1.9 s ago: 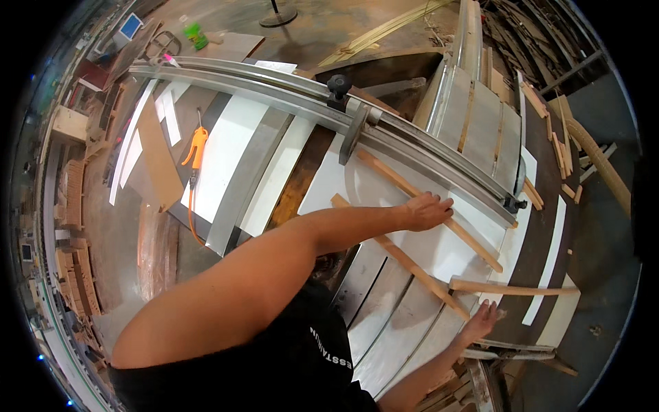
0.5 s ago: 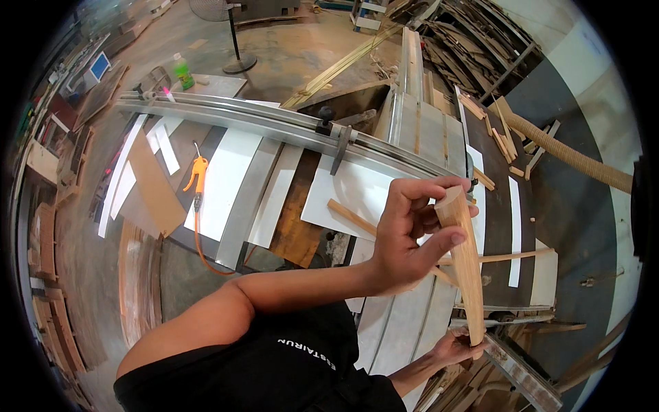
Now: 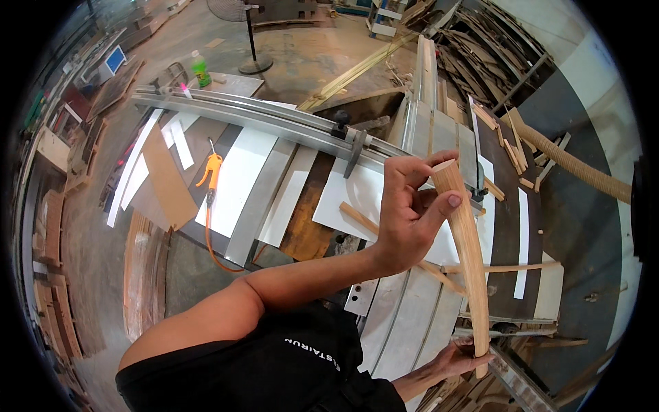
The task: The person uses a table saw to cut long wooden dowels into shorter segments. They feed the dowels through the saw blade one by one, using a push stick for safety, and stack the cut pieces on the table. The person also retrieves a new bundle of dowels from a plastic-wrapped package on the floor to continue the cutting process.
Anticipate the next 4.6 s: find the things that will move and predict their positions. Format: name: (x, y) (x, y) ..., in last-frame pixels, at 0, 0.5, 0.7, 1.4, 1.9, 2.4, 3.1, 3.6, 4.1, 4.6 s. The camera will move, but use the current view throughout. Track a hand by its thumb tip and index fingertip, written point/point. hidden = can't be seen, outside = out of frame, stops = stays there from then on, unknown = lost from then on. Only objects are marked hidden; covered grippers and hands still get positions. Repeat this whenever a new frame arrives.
short wooden dowel: (472, 260) (467, 258) (454, 264) (401, 252) (389, 271) (393, 284) stops
short wooden dowel: (422, 264) (422, 264) (422, 264) (398, 266) (395, 277) (393, 290) stops
wooden dowel: (510, 268) (510, 268) (510, 268) (510, 268) (504, 263) (501, 226) (458, 218) (449, 203) (438, 210) (436, 212)
left hand: (454, 198)/(430, 169) (448, 189)/(420, 165) (429, 188)/(403, 170) (368, 253)/(381, 227) (384, 278)/(396, 257) (432, 222)/(440, 210) (393, 193)/(396, 186) (407, 198)/(417, 176) (436, 211)/(442, 187) (437, 211)/(442, 188)
right hand: (492, 356)/(489, 340) (495, 353)/(490, 337) (491, 348)/(484, 336) (427, 290)/(428, 294) (458, 267)/(480, 273) (409, 237)/(409, 229) (494, 253)/(502, 248) (490, 239)/(499, 232) stops

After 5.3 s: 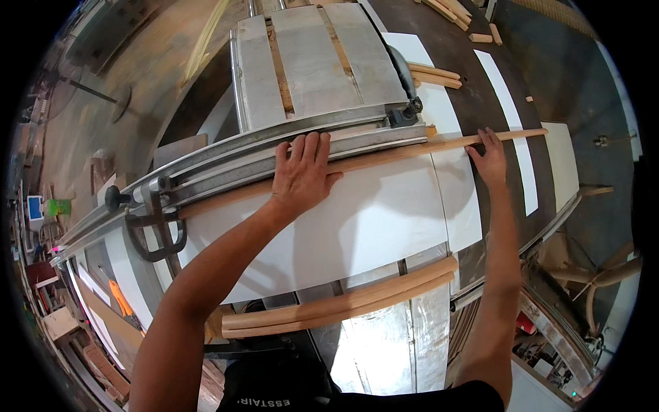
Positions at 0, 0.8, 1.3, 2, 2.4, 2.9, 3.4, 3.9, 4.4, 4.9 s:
wooden dowel: (376, 159) (379, 156) (377, 155) (377, 152) (372, 154) (313, 173) (314, 170) (312, 168) (307, 170) (306, 173)
wooden dowel segment: hidden hidden hidden hidden hidden (494, 136) (503, 160) (507, 194) (505, 185) (501, 201)
left hand: (337, 177)/(325, 137) (337, 174)/(324, 134) (337, 176)/(322, 134) (336, 174)/(322, 132) (336, 174)/(323, 133) (335, 174)/(321, 133) (337, 170)/(323, 132) (337, 168)/(323, 127) (337, 167)/(322, 128) (337, 204)/(331, 168)
right hand: (471, 148)/(480, 130) (475, 144)/(480, 131) (475, 144)/(479, 130) (475, 143)/(479, 129) (476, 143)/(480, 129) (474, 144)/(480, 130) (488, 167)/(493, 153) (489, 197)/(497, 184) (489, 190)/(493, 176) (492, 210)/(495, 194)

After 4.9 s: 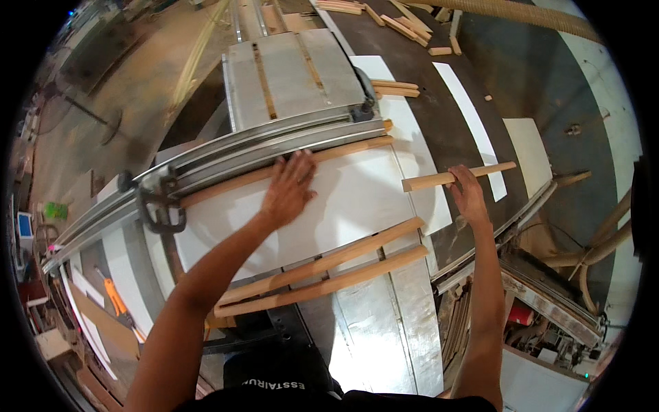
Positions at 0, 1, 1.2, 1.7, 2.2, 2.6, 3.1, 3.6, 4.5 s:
wooden dowel: (290, 166) (320, 259) stops
wooden dowel segment: (460, 175) (331, 180) (318, 173) (314, 162) (309, 163) (311, 162) (317, 158) (316, 157) (297, 158)
sliding saw table with metal fence: (304, 216) (304, 216) (304, 216) (304, 216) (297, 202) (299, 202) (296, 198) stops
left hand: (317, 190)/(311, 159) (332, 290)/(329, 255) (303, 257)/(297, 228) (276, 191)/(257, 146) (276, 179)/(259, 147) (273, 180)/(255, 148) (270, 177)/(254, 145) (269, 175)/(252, 145) (269, 170)/(252, 142)
right hand: (453, 185)/(453, 170) (294, 193)/(295, 177) (300, 175)/(313, 159) (342, 152)/(351, 153) (342, 153)/(352, 154) (349, 149)/(352, 153) (344, 149)/(351, 153) (342, 148)/(348, 153) (343, 142)/(345, 149)

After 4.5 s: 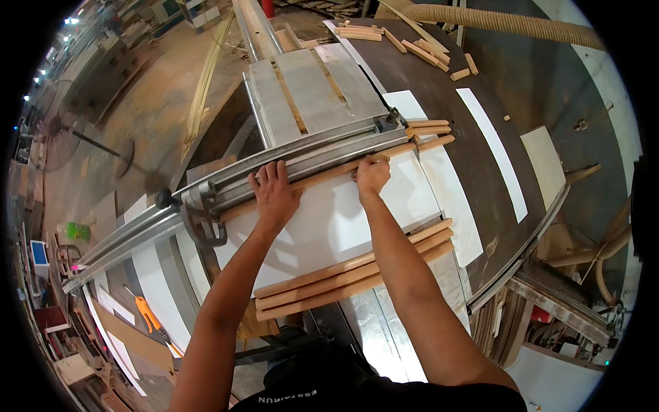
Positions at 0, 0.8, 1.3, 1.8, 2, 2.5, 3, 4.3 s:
short wooden dowel: (357, 275) (357, 275) (357, 275) (381, 298) (387, 316) (388, 343) (392, 365) (425, 411)
short wooden dowel: (359, 287) (359, 287) (359, 287) (384, 308) (393, 325) (392, 351) (393, 374) outside
wooden dowel: (355, 263) (355, 263) (355, 263) (377, 293) (386, 310) (386, 337) (388, 361) (425, 405)
wooden dowel segment: (325, 175) (325, 181) (343, 237) (374, 292) (383, 309) (383, 335) (389, 358) hidden
sliding saw table with metal fence: (329, 211) (329, 218) (330, 232) stops
left hand: (300, 189)/(282, 163) (303, 192)/(286, 166) (339, 281)/(325, 236) (361, 327)/(367, 297) (371, 345)/(378, 317) (365, 370)/(376, 346) (366, 384)/(387, 363) (400, 411)/(420, 405)
right hand: (367, 156)/(370, 163) (372, 160)/(372, 166) (403, 211)/(425, 209) (354, 349)/(365, 341) (341, 368)/(356, 361) (347, 382)/(345, 373) (339, 392)/(348, 388) outside

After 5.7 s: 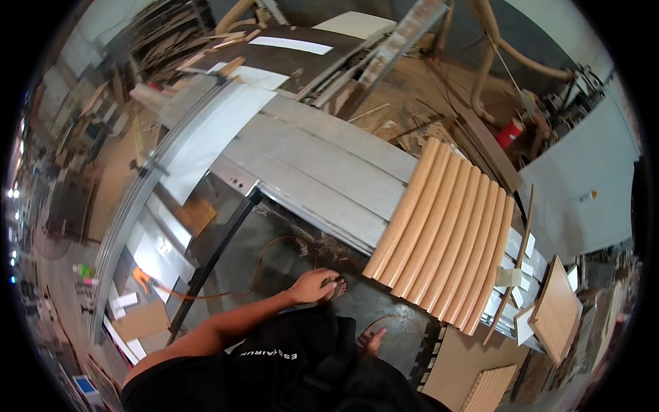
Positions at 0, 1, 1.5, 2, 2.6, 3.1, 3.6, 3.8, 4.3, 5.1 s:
long wooden dowel: hidden hidden hidden hidden hidden hidden (248, 402) (247, 402) (241, 399) outside
clear plastic wrap: hidden (241, 401) (241, 401) (241, 401) (241, 401) (269, 400) (269, 395) (270, 396) (269, 395) (238, 399)
left hand: (336, 286)/(337, 276) (268, 361)/(273, 361) (293, 396)/(301, 392) outside/(289, 410) outside (267, 411)/outside (278, 407)/(280, 409) (283, 408)/(286, 409) (287, 408)/(289, 409) outside
right hand: (384, 326)/(371, 328) (283, 284)/(292, 287) (251, 326)/(248, 329) (230, 357)/(231, 353) (209, 397)/(211, 393) (247, 405)/(245, 404) (252, 400)/(248, 402) (252, 402)/(246, 401) (240, 398)/(233, 398) (251, 411)/(244, 407)

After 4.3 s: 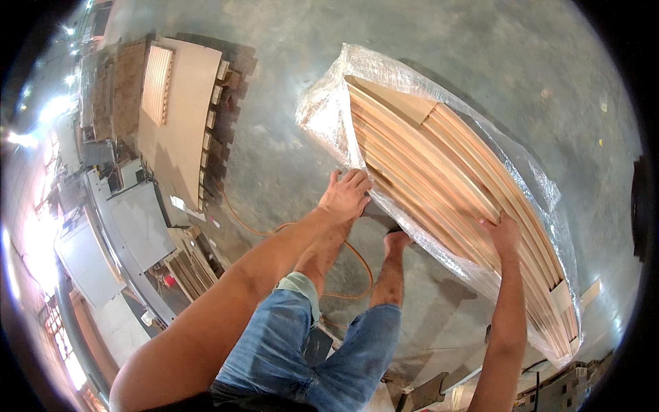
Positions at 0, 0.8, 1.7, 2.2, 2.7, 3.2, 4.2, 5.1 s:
long wooden dowel: (486, 206) (448, 245) (469, 398) outside outside outside outside outside
clear plastic wrap: (404, 221) (462, 257) (462, 257) (462, 257) (462, 257) (462, 257) hidden hidden
left hand: (366, 196)/(365, 185) (357, 214)/(362, 204) (136, 145)/(147, 134) outside outside outside outside outside
right hand: (481, 219)/(499, 218) (434, 250)/(451, 253) (312, 387)/(331, 388) outside outside outside outside (301, 409)/(300, 408)

